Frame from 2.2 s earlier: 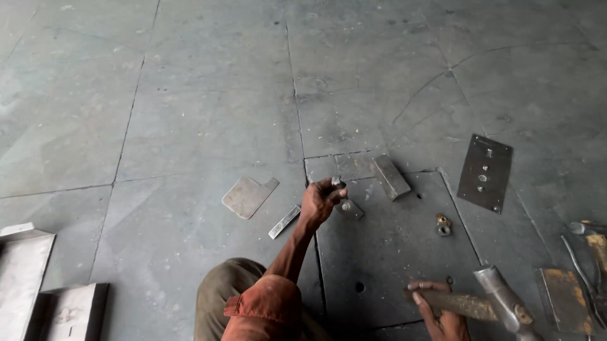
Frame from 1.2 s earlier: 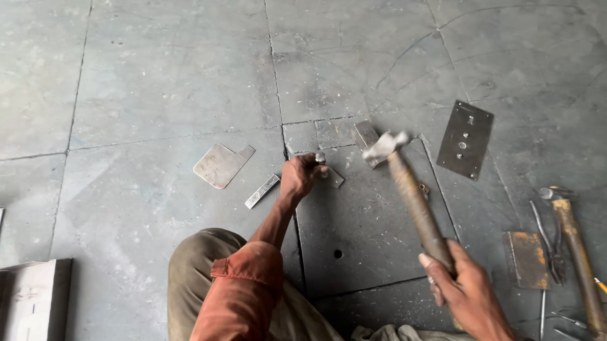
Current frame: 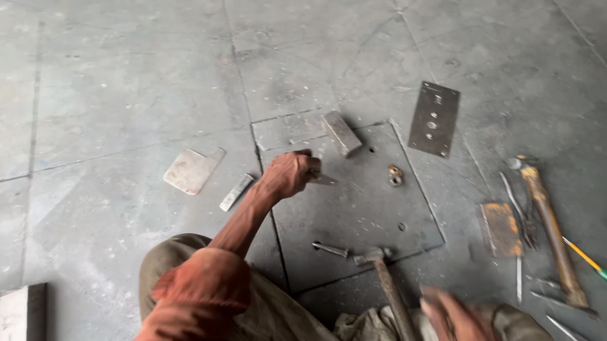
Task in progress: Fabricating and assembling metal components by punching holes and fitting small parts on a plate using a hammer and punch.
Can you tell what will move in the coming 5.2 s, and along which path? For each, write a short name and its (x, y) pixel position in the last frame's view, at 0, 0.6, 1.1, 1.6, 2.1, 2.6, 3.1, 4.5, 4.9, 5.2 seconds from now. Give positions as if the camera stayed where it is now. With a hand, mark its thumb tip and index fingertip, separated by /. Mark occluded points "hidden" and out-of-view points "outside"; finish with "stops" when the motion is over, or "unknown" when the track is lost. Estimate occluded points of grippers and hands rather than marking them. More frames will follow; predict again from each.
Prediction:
ball-peen hammer with dark wooden handle: (394, 298) (394, 298) (394, 298) (394, 298) (389, 263) (340, 193) (335, 200) (332, 201) (324, 200) (323, 201)
small tapered metal plate with center hole: (321, 178) (348, 217) (345, 207) (323, 212) (312, 198) (311, 195) (314, 196) (315, 196) (309, 191) (309, 188)
left hand: (310, 174)/(308, 172) (346, 216)/(349, 222) (342, 212)/(343, 211) (322, 199)/(323, 190) (317, 216)/(308, 175) (320, 217)/(311, 176) (322, 217)/(311, 175) stops

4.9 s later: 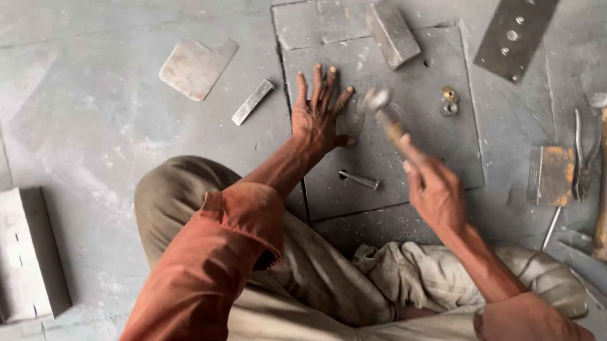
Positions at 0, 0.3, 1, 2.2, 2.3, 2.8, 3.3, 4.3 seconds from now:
ball-peen hammer with dark wooden handle: (408, 150) (399, 149) (480, 162) (435, 137) (437, 129) (424, 135) (460, 194) (448, 234)
small tapered metal plate with center hole: (354, 118) (355, 115) (381, 114) (375, 112) (377, 113) (377, 113) (377, 113) (373, 95)
small steel nut: (450, 108) (450, 108) (450, 108) (450, 108) (450, 108) (450, 108) (450, 108) (403, 123)
left hand: (355, 149)/(354, 90) (356, 150)/(355, 91) (352, 123)/(374, 108) (362, 144)/(379, 86) (364, 127)/(374, 71) (355, 57)/(349, 27) (375, 76)/(360, 70) (349, 112)/(356, 87)
right hand: (411, 167)/(409, 139) (402, 161)/(399, 133) (459, 174)/(464, 145) (428, 153)/(427, 127) (432, 149)/(435, 120) (422, 152)/(419, 126) (449, 180)/(443, 156) (395, 138)/(396, 121)

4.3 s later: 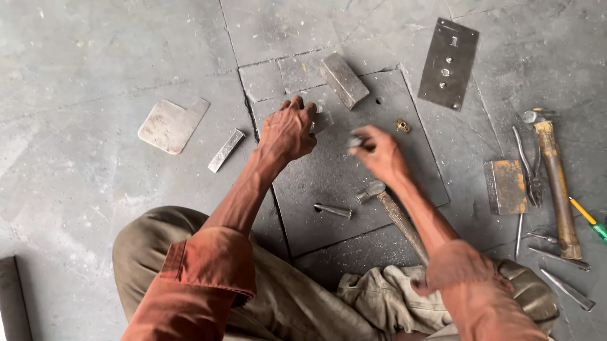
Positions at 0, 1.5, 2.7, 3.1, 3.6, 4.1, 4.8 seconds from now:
ball-peen hammer with dark wooden handle: (408, 232) (408, 232) (411, 245) (459, 202) (486, 177) (428, 173) outside
small tapered metal plate with center hole: (320, 122) (323, 142) stops
thick pointed steel punch: (559, 258) (563, 261) (336, 112) (345, 116) (351, 121) (354, 125) (358, 132)
left hand: (305, 138)/(307, 114) (322, 110)/(326, 89) (340, 113)/(338, 113) (344, 122)/(349, 121) (355, 132)/(359, 129) (358, 133)/(354, 131) (347, 138)/(355, 130)
right hand: (351, 156)/(350, 140) (560, 262)/(561, 253) (421, 283)/(421, 267) (467, 279)/(475, 239) (484, 257)/(517, 222) (457, 241)/(473, 215) (472, 245)/(479, 227)

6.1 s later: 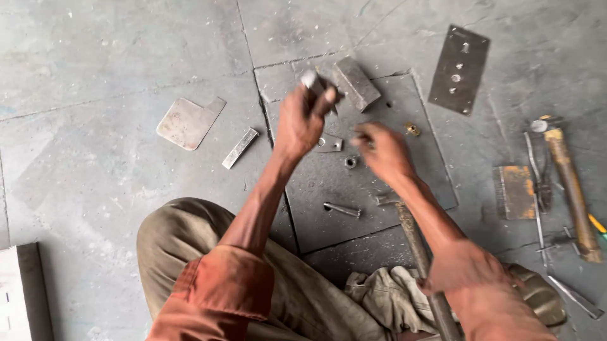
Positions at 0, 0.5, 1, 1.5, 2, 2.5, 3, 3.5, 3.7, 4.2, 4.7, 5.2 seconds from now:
ball-peen hammer with dark wooden handle: (422, 260) (422, 260) (422, 260) (439, 254) (433, 199) (432, 237) (410, 282) (410, 282) (410, 282) (410, 282) (415, 281) (436, 167)
small tapered metal plate with center hole: (325, 143) (363, 155) (365, 160) (371, 167) (371, 167) (371, 167) (371, 167) (374, 154) (363, 161) (361, 160) (370, 172) (370, 172)
thick pointed steel punch: (320, 91) (333, 112) (347, 134) (363, 149) (359, 154) (349, 149) (353, 151) (345, 105) (341, 120) (347, 131) (353, 145) (348, 155)
left hand: (334, 92)/(332, 94) (336, 104)/(336, 107) (358, 140)/(353, 140) (371, 155)/(367, 146) (362, 159)/(364, 148) (360, 154)/(358, 134) (358, 161)/(353, 153) (350, 110)/(354, 104) (350, 122)/(353, 120) (357, 138)/(353, 138) (360, 152)/(353, 147) (356, 152)/(351, 132)
right hand: (351, 145)/(352, 129) (369, 169)/(366, 145) (369, 175)/(365, 152) (434, 261)/(451, 227) (445, 240)/(453, 215) (432, 273)/(448, 251) (389, 196)/(391, 173) (383, 164)/(375, 155) (370, 158)/(366, 155) (365, 158)/(363, 152) (402, 258)/(414, 225) (430, 178)/(439, 128)

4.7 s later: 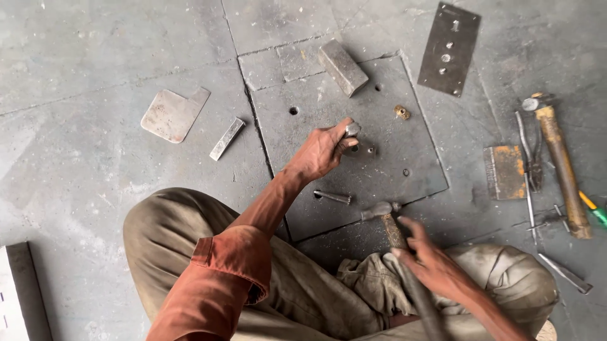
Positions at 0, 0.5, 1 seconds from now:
ball-peen hammer with dark wooden handle: (410, 270) (435, 158) (419, 280)
thick pointed steel punch: (350, 134) (344, 144) (361, 148)
left hand: (356, 141)/(350, 135) (352, 141)/(347, 120) (355, 157)/(369, 148)
right hand: (397, 248)/(410, 215) (428, 169)/(439, 117) (391, 179)/(391, 164)

